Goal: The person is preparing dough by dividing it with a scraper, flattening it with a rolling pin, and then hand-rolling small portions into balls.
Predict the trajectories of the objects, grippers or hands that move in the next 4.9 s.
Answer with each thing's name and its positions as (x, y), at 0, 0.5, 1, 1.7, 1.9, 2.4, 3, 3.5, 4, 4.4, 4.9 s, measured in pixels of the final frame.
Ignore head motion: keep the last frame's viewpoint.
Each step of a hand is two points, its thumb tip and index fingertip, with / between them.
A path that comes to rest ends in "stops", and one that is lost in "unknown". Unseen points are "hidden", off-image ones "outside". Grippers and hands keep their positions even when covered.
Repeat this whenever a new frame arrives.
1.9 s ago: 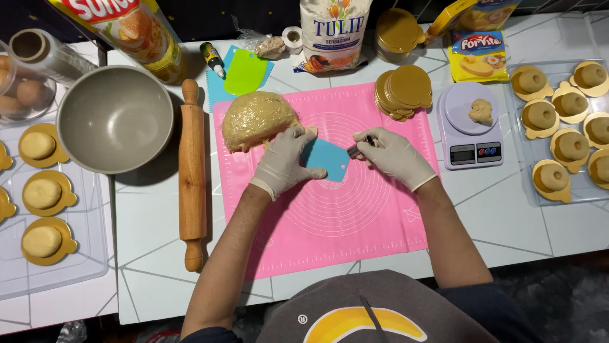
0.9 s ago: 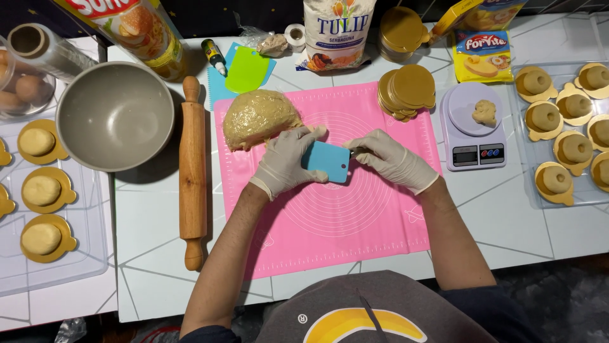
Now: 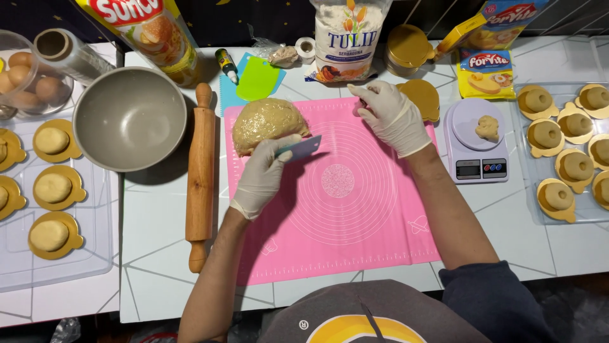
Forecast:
blue plastic dough scraper: (299, 149) (316, 140) (322, 114) (331, 114) (332, 112) (328, 115) (302, 136) (274, 144) (280, 143) (285, 139) (279, 142)
left hand: (292, 152)/(299, 137) (266, 142)/(217, 117) (256, 140)/(236, 114) (314, 158)/(292, 125) (311, 162)/(292, 123) (300, 146)/(287, 110) (285, 151)/(241, 122) (284, 150)/(236, 120) (284, 147)/(227, 121) (282, 146)/(224, 123) (285, 146)/(217, 125)
right hand: (360, 112)/(352, 91) (316, 144)/(316, 132) (329, 118)/(332, 104) (339, 117)/(344, 106) (341, 115)/(345, 103) (333, 118)/(337, 105) (309, 132)/(302, 130) (291, 143)/(280, 138) (295, 143)/(283, 132) (295, 146)/(290, 134) (278, 143)/(299, 141)

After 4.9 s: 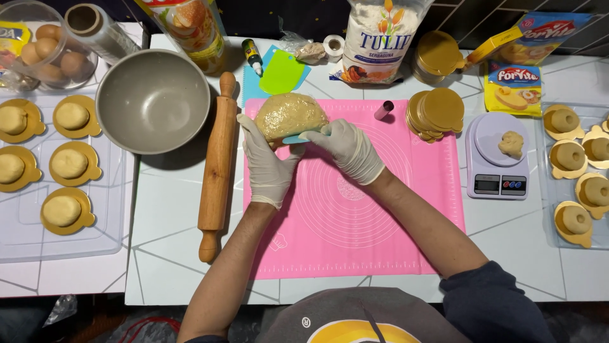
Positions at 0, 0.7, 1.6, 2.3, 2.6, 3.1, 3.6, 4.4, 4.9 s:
blue plastic dough scraper: (301, 139) (312, 136) (306, 133) (285, 142) (317, 133) (305, 136) (282, 144) (281, 142) (325, 130)
left hand: (306, 144)/(240, 116) (304, 151)/(241, 116) (304, 156)/(244, 118) (300, 151)/(242, 118) (303, 155)/(243, 118) (301, 155)/(243, 117) (265, 164)/(243, 123) (259, 163)/(245, 122) (257, 160)/(242, 121)
right hand: (301, 140)/(320, 140) (313, 143)/(331, 140) (313, 135)/(309, 131) (294, 139)/(289, 139) (332, 136)/(332, 130) (308, 140)/(308, 134) (288, 150)/(291, 140) (285, 148)/(283, 140) (339, 133)/(339, 127)

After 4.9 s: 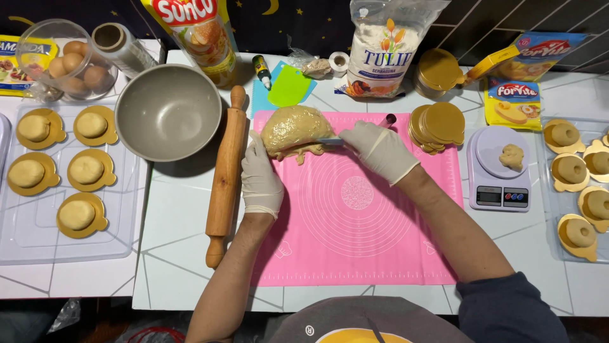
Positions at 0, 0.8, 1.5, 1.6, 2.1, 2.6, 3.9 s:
blue plastic dough scraper: (331, 142) (341, 152) (326, 146) (324, 145) (305, 152) (287, 155) (362, 141)
small cut piece of dough: (306, 152) (305, 153) (299, 152) (299, 154) (295, 160) (296, 170) (313, 168)
left hand: (265, 169)/(252, 132) (312, 173)/(320, 143) (316, 173)/(309, 151) (310, 169)/(305, 152) (320, 181)/(302, 162) (301, 178)/(298, 186) (324, 171)/(314, 171)
right hand: (344, 145)/(345, 139) (352, 158)/(353, 149) (334, 149)/(331, 142) (331, 150)/(331, 142) (315, 151)/(312, 150) (297, 154)/(291, 151) (365, 188)/(367, 186)

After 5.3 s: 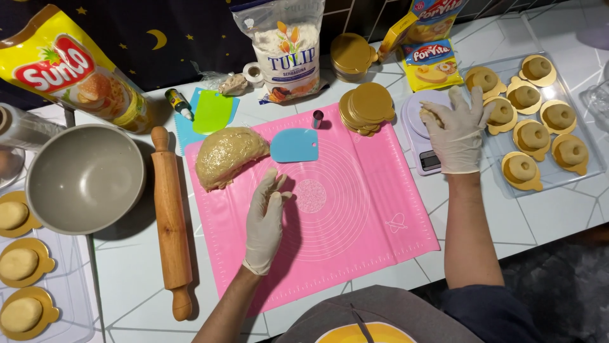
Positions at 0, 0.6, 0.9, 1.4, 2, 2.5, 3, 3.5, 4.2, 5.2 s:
small cut piece of dough: (429, 116) (429, 114) (429, 114) (429, 113) (310, 208) (299, 204) (308, 204) (428, 106) (427, 115) (424, 114)
torn dough scraps: hidden hidden hidden hidden hidden hidden (281, 202) (215, 164) (227, 181) (229, 183)
left hand: (277, 195)/(270, 174) (302, 210)/(307, 192) (303, 209)/(309, 191) (304, 208)/(310, 189) (303, 208)/(306, 197) (301, 203)/(300, 191) (295, 198)/(286, 186) (232, 180)/(217, 160) (261, 189)/(236, 178) (277, 194)/(279, 181)
right hand: (421, 115)/(427, 106) (313, 233)/(310, 230) (309, 229)/(311, 231) (419, 115)/(434, 99) (307, 216)/(306, 206) (307, 211)/(303, 200) (321, 213)/(315, 199) (422, 116)/(426, 104) (326, 209)/(318, 205) (415, 116)/(427, 106)

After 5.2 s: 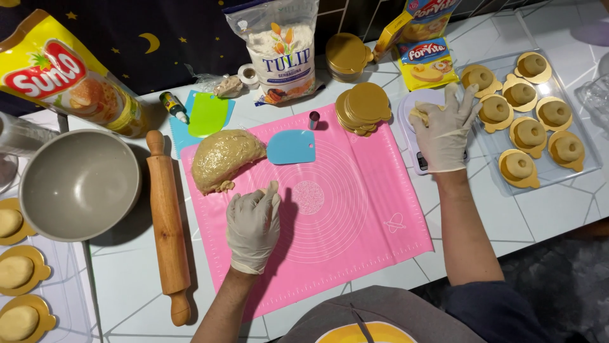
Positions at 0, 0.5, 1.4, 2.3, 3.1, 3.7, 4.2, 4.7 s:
small cut piece of dough: (420, 113) (297, 206) (416, 117) (425, 121) (421, 119) (424, 125) (351, 179) (325, 211)
left hand: (274, 196)/(275, 184) (297, 207)/(305, 204) (233, 184)/(223, 169) (228, 174)/(232, 200) (268, 198)/(270, 184) (281, 205)/(287, 190) (302, 216)/(295, 187) (304, 213)/(308, 204)
right hand: (410, 116)/(422, 105) (302, 221)/(296, 206) (404, 121)/(412, 110) (305, 241)/(304, 240) (422, 127)/(426, 123) (422, 130)/(431, 122) (348, 184)/(343, 168) (320, 213)/(322, 213)

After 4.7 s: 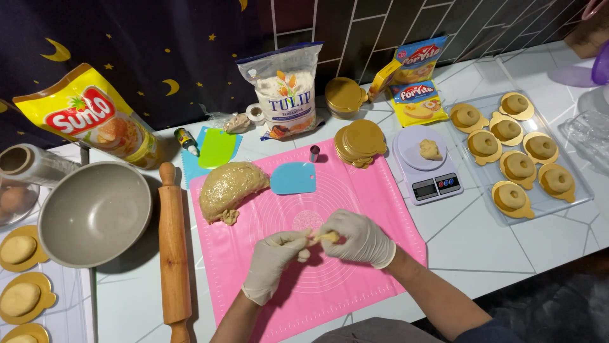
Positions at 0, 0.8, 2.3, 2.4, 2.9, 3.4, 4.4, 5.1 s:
small cut piece of dough: (327, 237) (424, 146) (420, 150) (421, 150) (340, 210) (313, 244) (421, 145) (422, 147)
left hand: (307, 240)/(311, 231) (237, 215)/(235, 213) (270, 225)/(274, 215) (274, 226)/(279, 214) (308, 244)/(308, 224) (314, 240)/(313, 244) (238, 205)/(223, 219) (289, 231)/(284, 234)
right hand: (323, 239)/(325, 240) (415, 148)/(420, 139) (410, 157)/(424, 142) (412, 157)/(428, 142) (338, 221)/(333, 203) (307, 251)/(305, 236) (415, 144)/(422, 133) (304, 270)/(297, 267)

